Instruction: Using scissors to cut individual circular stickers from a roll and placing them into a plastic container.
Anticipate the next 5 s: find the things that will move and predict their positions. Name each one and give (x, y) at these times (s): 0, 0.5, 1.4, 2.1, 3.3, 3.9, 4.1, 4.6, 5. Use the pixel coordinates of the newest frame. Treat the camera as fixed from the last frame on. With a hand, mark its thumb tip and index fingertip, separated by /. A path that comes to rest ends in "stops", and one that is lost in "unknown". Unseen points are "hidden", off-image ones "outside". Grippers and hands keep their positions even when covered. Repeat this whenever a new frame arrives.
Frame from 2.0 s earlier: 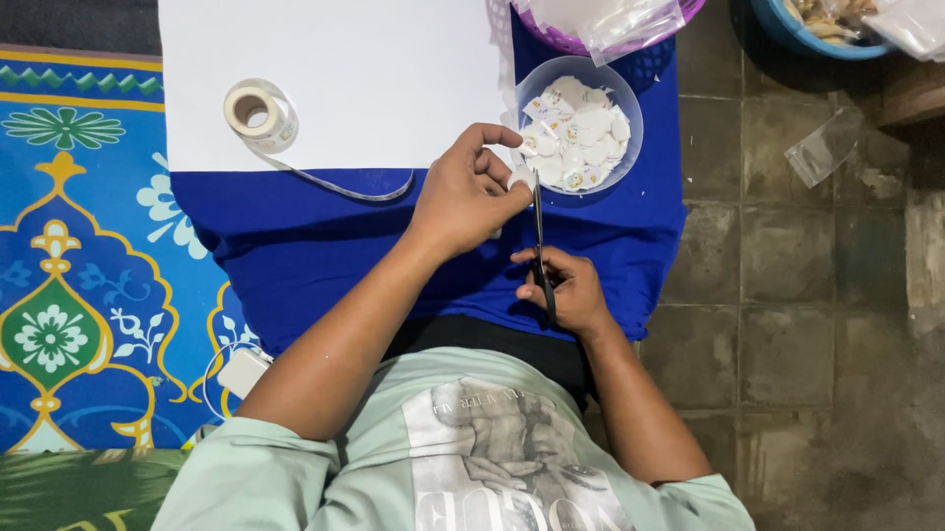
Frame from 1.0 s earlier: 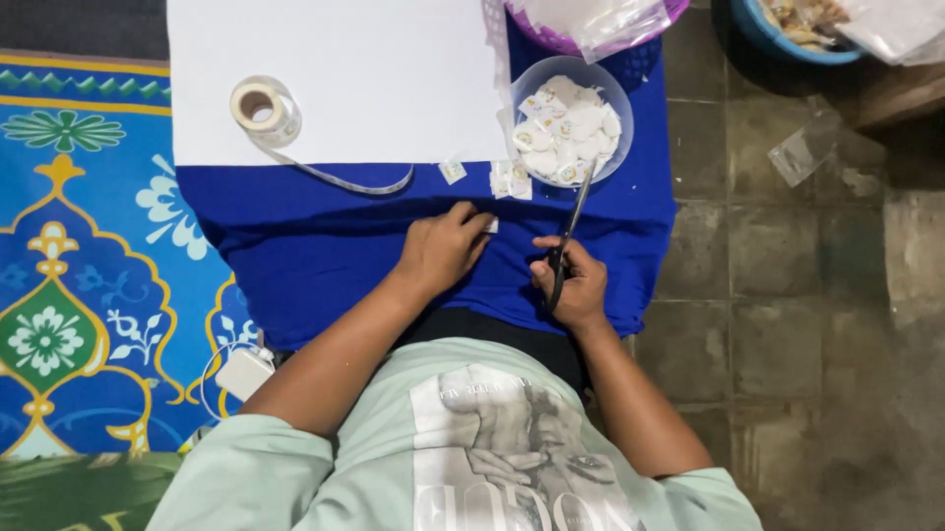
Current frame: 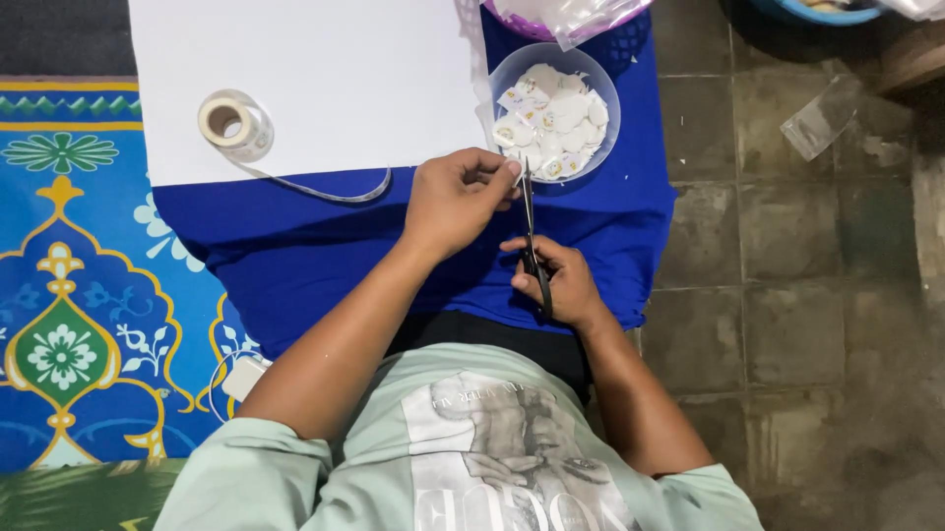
small white sticker piece: (518, 171) (521, 167) (518, 168) (509, 158) (508, 166) (507, 160) (505, 157) (509, 159) (515, 158)
left hand: (511, 170)/(511, 170) (516, 167)/(515, 168) (510, 170)/(510, 164) (502, 159)/(505, 161) (505, 171)/(504, 169) (505, 162)/(510, 149) (506, 167)/(497, 141) (514, 164)/(515, 143) (515, 166)/(504, 149)

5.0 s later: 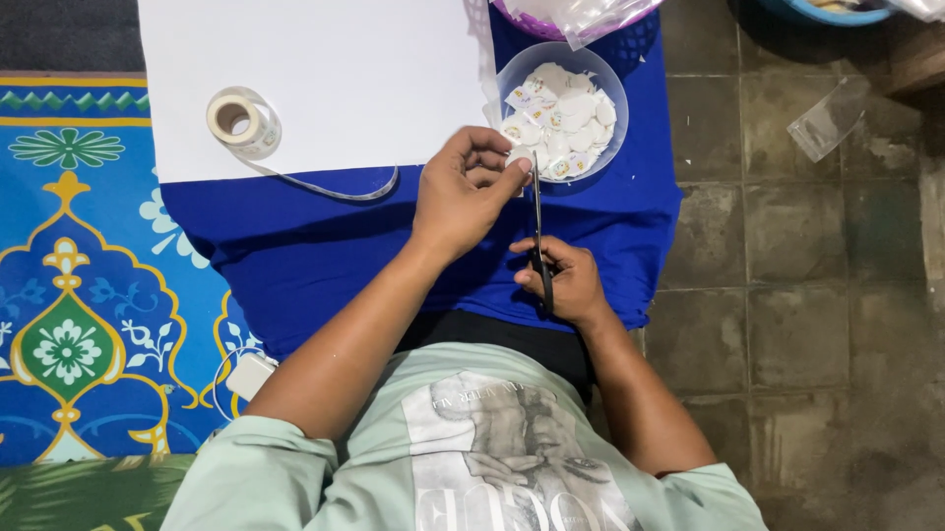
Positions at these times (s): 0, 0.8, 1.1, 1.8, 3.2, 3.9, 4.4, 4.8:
black-handled scissors: (537, 239) (537, 240) (545, 239) (539, 240) (516, 250) (536, 243) stops
small white sticker piece: hidden hidden hidden hidden (438, 171) (481, 164) (514, 160) (521, 164)
left hand: (520, 166)/(510, 148) (519, 160)/(517, 142) (519, 158)/(513, 143) (522, 161)/(517, 148) (399, 181)/(404, 163) (454, 196)/(454, 193) (515, 163)/(511, 147) (518, 170)/(514, 153)

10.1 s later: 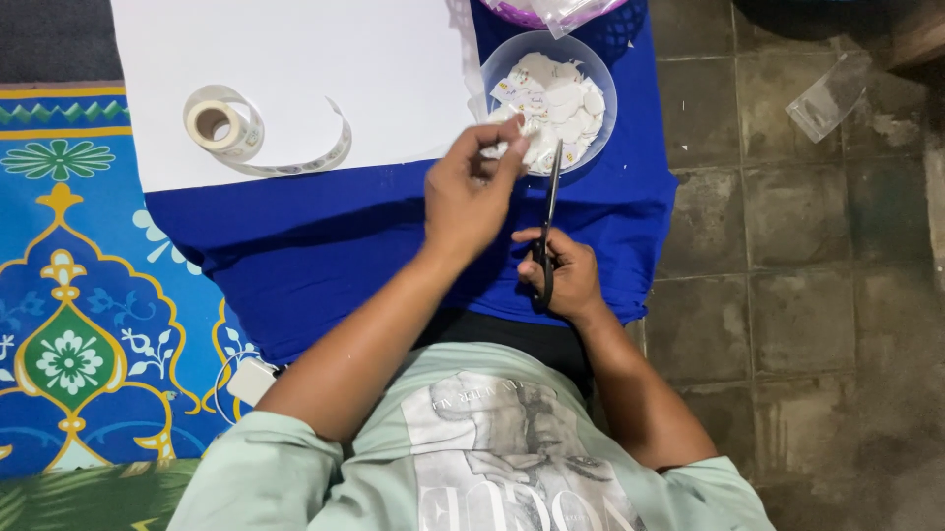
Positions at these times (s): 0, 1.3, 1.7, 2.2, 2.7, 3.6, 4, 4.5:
small white sticker piece: hidden (476, 185) (485, 166) (526, 153) (524, 152) (517, 147) (520, 158) (512, 151)
left hand: (523, 145)/(517, 138) (460, 199)/(460, 188) (466, 169)/(472, 173) (512, 158)/(516, 162) (516, 160)/(513, 156) (516, 159)/(508, 145) (516, 164)/(509, 154) (510, 154)/(505, 147)

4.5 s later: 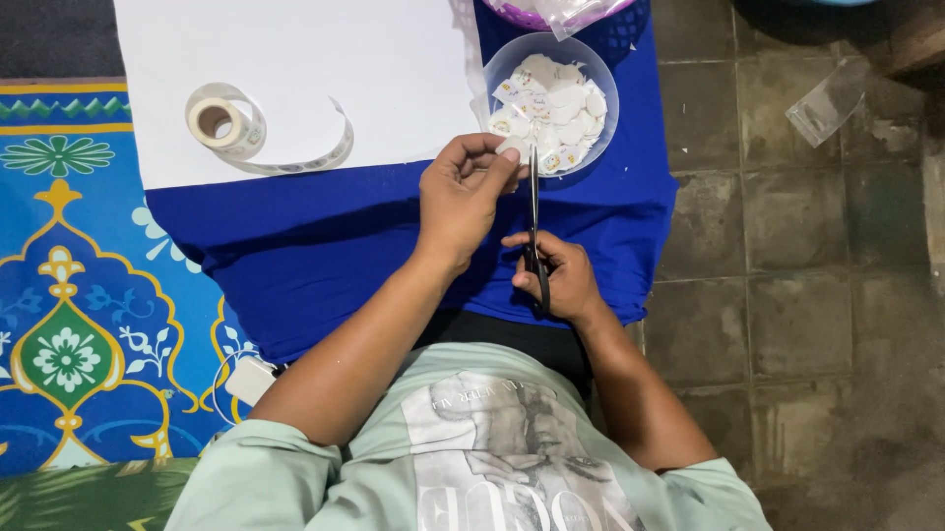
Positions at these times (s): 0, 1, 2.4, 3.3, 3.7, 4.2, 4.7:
small white sticker piece: (514, 150) (522, 156) (522, 156) (523, 163) (520, 160) (520, 164) (519, 170)

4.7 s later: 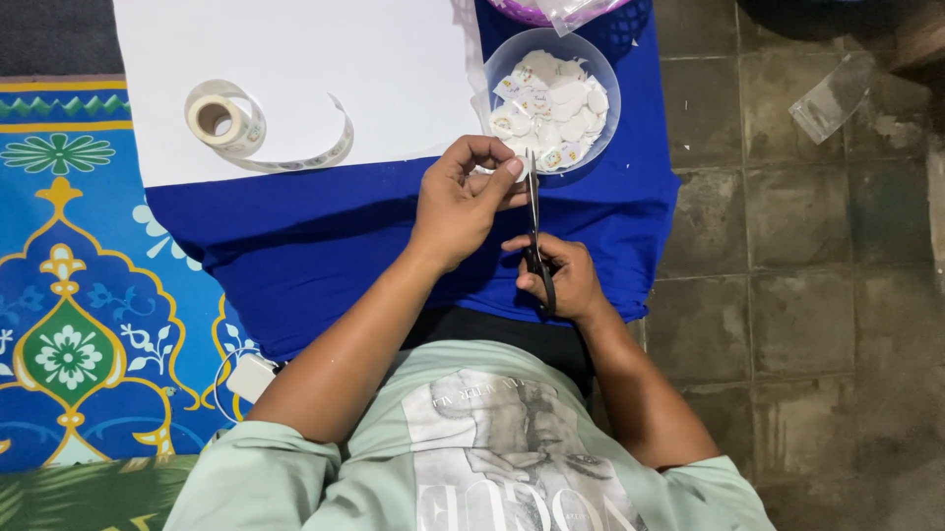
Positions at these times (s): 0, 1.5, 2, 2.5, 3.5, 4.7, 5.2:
small white sticker piece: hidden (490, 168) (490, 168) (485, 166) (528, 177) (512, 158) (498, 157)
left hand: (512, 160)/(510, 152) (487, 199)/(490, 180) (473, 185)/(468, 186) (471, 190)/(470, 183) (534, 189)/(525, 169) (518, 154)/(516, 154) (512, 153)/(513, 145)
right hand: (513, 283)/(508, 249) (521, 265)/(522, 239) (518, 256)/(521, 235) (512, 261)/(515, 238) (520, 267)/(522, 235) (514, 267)/(518, 242) (513, 267)/(515, 243)

